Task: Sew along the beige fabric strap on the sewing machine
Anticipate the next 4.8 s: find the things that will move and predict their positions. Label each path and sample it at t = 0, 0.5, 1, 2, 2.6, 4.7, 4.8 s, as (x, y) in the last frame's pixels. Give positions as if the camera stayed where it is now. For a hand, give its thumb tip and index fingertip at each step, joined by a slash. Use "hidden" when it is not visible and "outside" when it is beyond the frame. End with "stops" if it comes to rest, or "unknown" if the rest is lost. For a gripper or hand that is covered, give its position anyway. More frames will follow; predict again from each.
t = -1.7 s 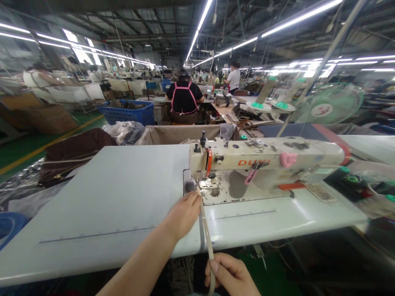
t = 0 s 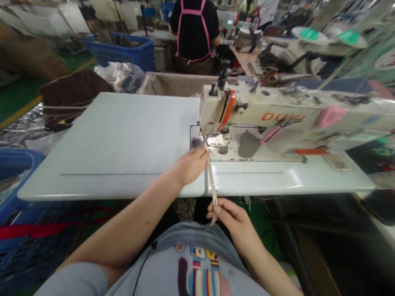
right hand: (212, 205)/(209, 211) (214, 213)/(212, 226) (214, 210)/(211, 226) (212, 205)/(207, 213) (213, 205)/(208, 217) (210, 208)/(201, 210) (214, 205)/(204, 213)

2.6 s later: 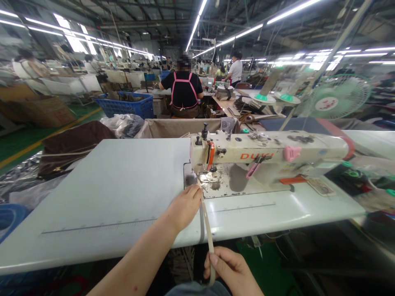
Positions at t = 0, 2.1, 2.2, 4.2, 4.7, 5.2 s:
beige fabric strap: (207, 224) (201, 218) (205, 223) (207, 222) stops
right hand: (209, 251)/(206, 270) (206, 256)/(198, 262) (210, 252)/(201, 265) unknown

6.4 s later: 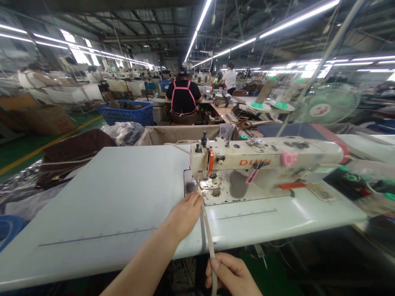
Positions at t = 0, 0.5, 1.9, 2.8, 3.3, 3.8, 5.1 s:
right hand: (211, 258)/(207, 277) (210, 260)/(206, 279) (211, 259)/(206, 274) (210, 259)/(206, 276) (210, 251)/(203, 254) (211, 255)/(207, 270) (206, 266)/(210, 275)

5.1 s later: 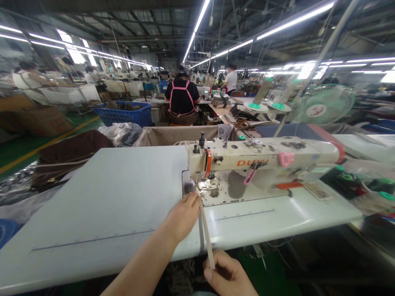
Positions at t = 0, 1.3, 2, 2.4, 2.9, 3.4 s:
right hand: (204, 267)/(208, 276) (210, 255)/(206, 273) (205, 269)/(208, 278) (209, 245)/(201, 247) (208, 250)/(204, 268) (209, 254)/(205, 276)

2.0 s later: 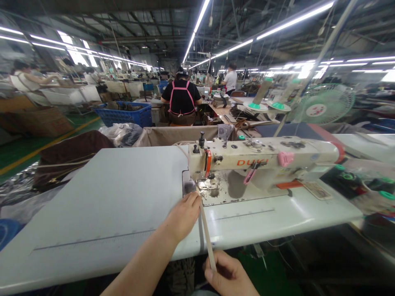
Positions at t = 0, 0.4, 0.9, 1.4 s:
right hand: (205, 268)/(208, 277) (209, 244)/(201, 246) (208, 250)/(205, 267) (209, 253)/(205, 275)

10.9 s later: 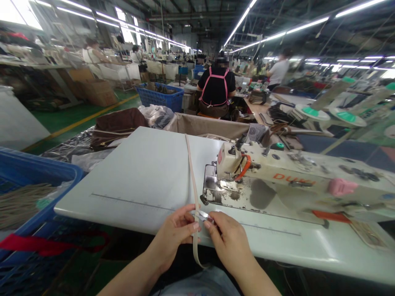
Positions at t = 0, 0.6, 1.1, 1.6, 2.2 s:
beige fabric strap: (194, 188) (196, 190) (196, 191) (197, 193) (204, 194)
pink thread snips: (206, 216) (213, 218) (215, 217) (230, 214) (247, 218)
left hand: (200, 223)/(197, 207) (199, 219)/(200, 210) (203, 224)/(204, 214) (207, 226)/(203, 217) (215, 224)/(216, 215)
right hand: (207, 220)/(205, 220) (206, 219)/(206, 205) (209, 217)/(210, 214) (225, 214)/(223, 216) (213, 249)/(216, 261)

